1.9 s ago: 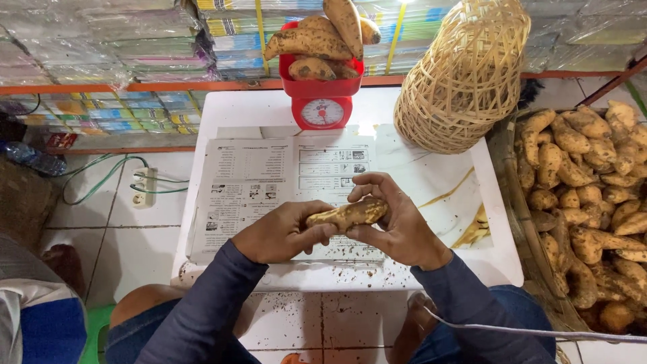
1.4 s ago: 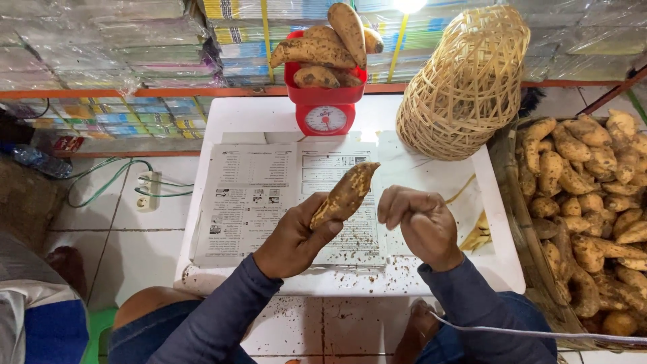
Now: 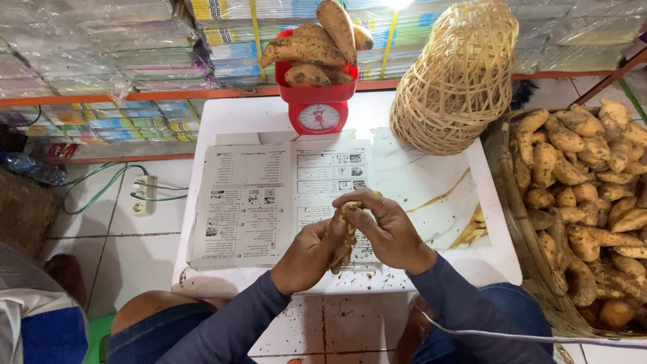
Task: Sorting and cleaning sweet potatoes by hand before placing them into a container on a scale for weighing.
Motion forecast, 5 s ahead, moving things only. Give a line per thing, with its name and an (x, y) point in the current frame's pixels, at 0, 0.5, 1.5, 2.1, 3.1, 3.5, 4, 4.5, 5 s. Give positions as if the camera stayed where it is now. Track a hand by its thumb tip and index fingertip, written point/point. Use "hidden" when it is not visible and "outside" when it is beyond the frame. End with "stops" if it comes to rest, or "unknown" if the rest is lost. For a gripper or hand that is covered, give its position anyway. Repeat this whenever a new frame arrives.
dirt-speckled sweet potato: (345, 231) (349, 241) (363, 230) (367, 221) (374, 236) (383, 243) (348, 218) (290, 3) (313, 22)
left hand: (344, 219)/(353, 248) (341, 234)/(363, 252) (356, 254)/(363, 281) (365, 251)/(366, 254) (365, 253)/(373, 248) (372, 259)/(363, 278) (347, 242)/(347, 226) (275, 22)/outside (284, 22)/outside
right hand: (353, 206)/(332, 200) (376, 193)/(344, 194) (358, 222)/(347, 227) (360, 187)/(370, 198) (368, 202)/(402, 225) (365, 232)/(390, 242) (408, 207)/(414, 201) (380, 228)/(382, 214) (371, 229)/(369, 211)

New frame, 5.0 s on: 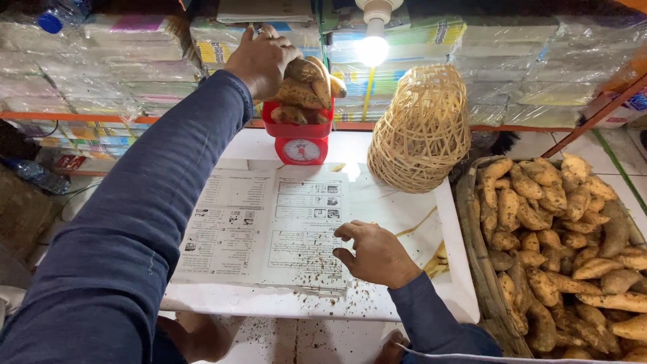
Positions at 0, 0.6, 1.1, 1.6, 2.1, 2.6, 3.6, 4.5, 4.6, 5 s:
left hand: (274, 69)/(300, 50) (282, 88)/(303, 62) (285, 83)/(303, 60) (287, 73)/(306, 58) (283, 71)/(300, 55) (279, 77)/(299, 60) (277, 78)/(304, 54) (283, 86)/(309, 51) (283, 86)/(311, 53) (289, 87)/(309, 57)

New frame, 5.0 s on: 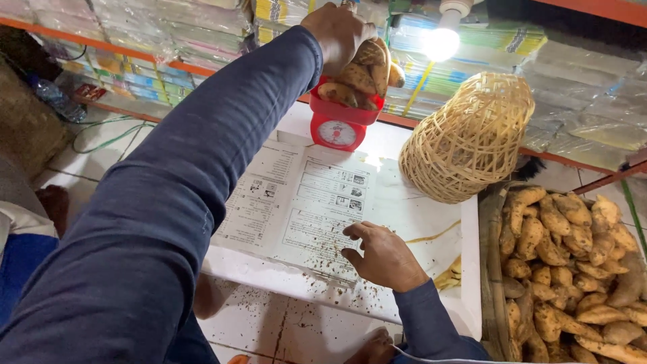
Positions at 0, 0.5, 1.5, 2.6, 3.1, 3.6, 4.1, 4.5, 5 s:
dirt-speckled sweet potato: (368, 52) (364, 50) (370, 49) (378, 57) (379, 58) (372, 49) (354, 43) stops
left hand: (341, 64)/(369, 35) (332, 69)/(366, 30) (346, 35)/(375, 19) (340, 56)/(379, 30) (341, 61)/(362, 41) (346, 46)/(373, 24) (327, 56)/(353, 26) (329, 71)/(356, 25) (327, 71)/(356, 22)

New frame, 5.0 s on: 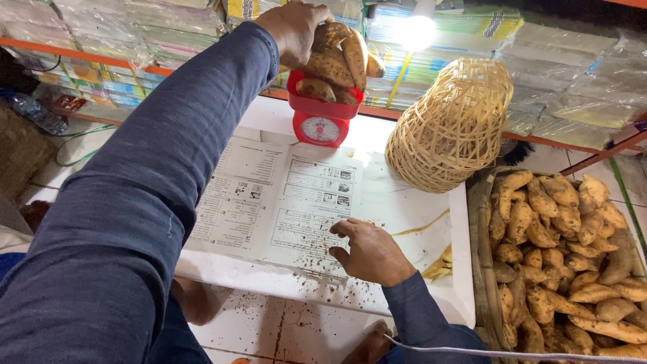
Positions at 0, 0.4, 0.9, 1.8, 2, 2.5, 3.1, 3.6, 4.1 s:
left hand: (305, 69)/(331, 17) (301, 59)/(330, 18) (291, 56)/(324, 21) (310, 74)/(329, 20) (307, 72)/(329, 20) (293, 50)/(325, 12) (294, 54)/(324, 29) (291, 54)/(321, 29) (288, 59)/(324, 24)

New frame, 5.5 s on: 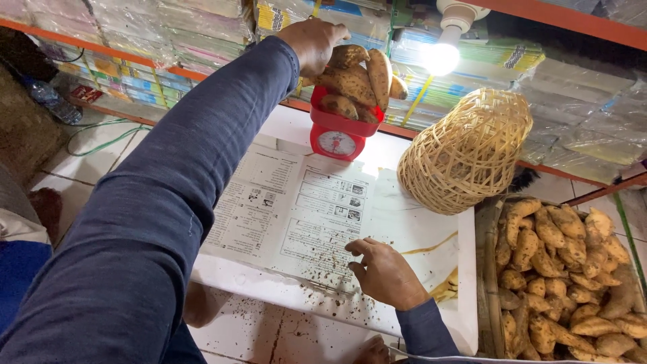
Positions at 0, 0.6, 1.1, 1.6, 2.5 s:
woven bamboo basket: (474, 139) (474, 139) (474, 139) (473, 138) (543, 116)
left hand: (318, 67)/(347, 34) (307, 99)/(308, 98) outside outside outside
right hand: (350, 264)/(346, 250) (396, 239)/(384, 234) (448, 236)/(448, 239) (459, 125)/(524, 94) (571, 103)/outside

